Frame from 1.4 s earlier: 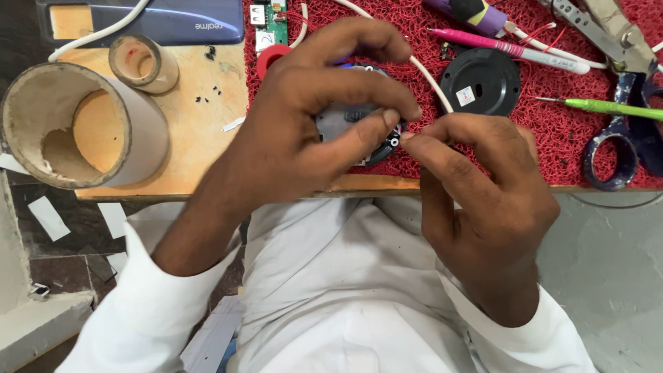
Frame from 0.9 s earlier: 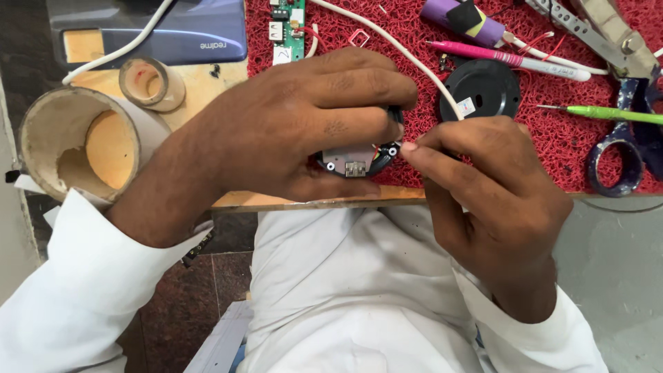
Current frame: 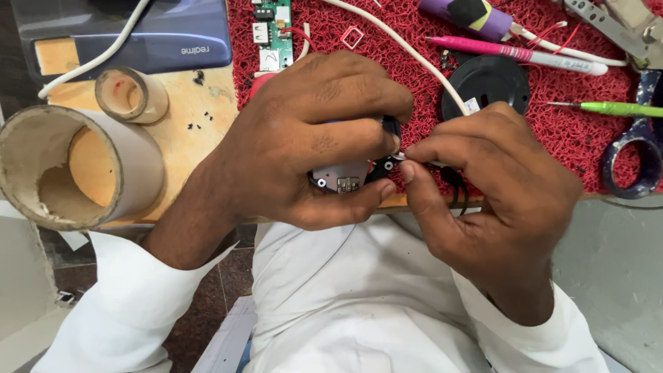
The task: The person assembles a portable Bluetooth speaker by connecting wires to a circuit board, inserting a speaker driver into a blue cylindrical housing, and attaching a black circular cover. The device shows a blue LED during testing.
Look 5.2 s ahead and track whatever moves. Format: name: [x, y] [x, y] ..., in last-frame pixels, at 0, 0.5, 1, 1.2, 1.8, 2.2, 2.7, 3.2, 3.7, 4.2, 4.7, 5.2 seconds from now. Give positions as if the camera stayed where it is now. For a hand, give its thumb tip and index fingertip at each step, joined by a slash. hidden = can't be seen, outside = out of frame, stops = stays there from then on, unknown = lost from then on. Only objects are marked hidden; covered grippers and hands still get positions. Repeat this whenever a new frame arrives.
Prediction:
black circular cover: [485, 88] [485, 88] [494, 99] [512, 95] [656, 111] [510, 126] [459, 150] [449, 157] [459, 148] [466, 157] [591, 150] [566, 155]
open speaker body with circuit board: [352, 150] [361, 144] [362, 147] [354, 149] [349, 140] [348, 143] [347, 138] [350, 137] [346, 137] [347, 139] [355, 140] [350, 143]
black wrist strap: [456, 189] [458, 190] [455, 216] stops
left hand: [390, 190]/[372, 153] [397, 169]/[384, 150] [398, 228]/[391, 149] [385, 205]/[387, 149] [378, 212]/[379, 151] [375, 207]/[374, 154] [373, 196]/[386, 143] [376, 195]/[382, 136] [377, 195]/[380, 132] [382, 196]/[386, 129] [382, 198]/[386, 136] [379, 192]/[382, 138]
right hand: [406, 154]/[417, 147] [403, 158]/[422, 153] [501, 157]/[500, 60] [501, 151]/[515, 41] outside [545, 213]/[586, 51] [435, 233]/[506, 106] [404, 227]/[507, 114] [417, 228]/[524, 98] [423, 237]/[529, 121] [613, 248]/outside [582, 259]/outside

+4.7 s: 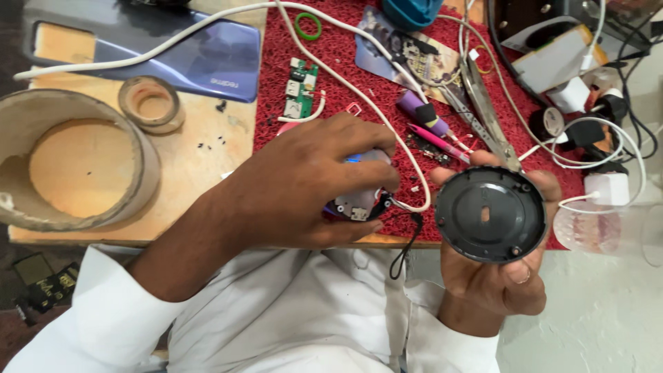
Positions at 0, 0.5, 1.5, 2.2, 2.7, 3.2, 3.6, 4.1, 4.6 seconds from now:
black circular cover: [490, 214] [485, 215] [464, 213] [447, 202] [435, 198] [428, 206] [426, 207] [436, 203] [444, 230]
right hand: [512, 266]/[530, 180] [505, 269]/[531, 181] [443, 265]/[519, 196] [414, 246]/[496, 198] [399, 238]/[482, 204] [394, 244]/[478, 208] [389, 240]/[476, 210] [397, 238]/[485, 195] [396, 252]/[487, 226]

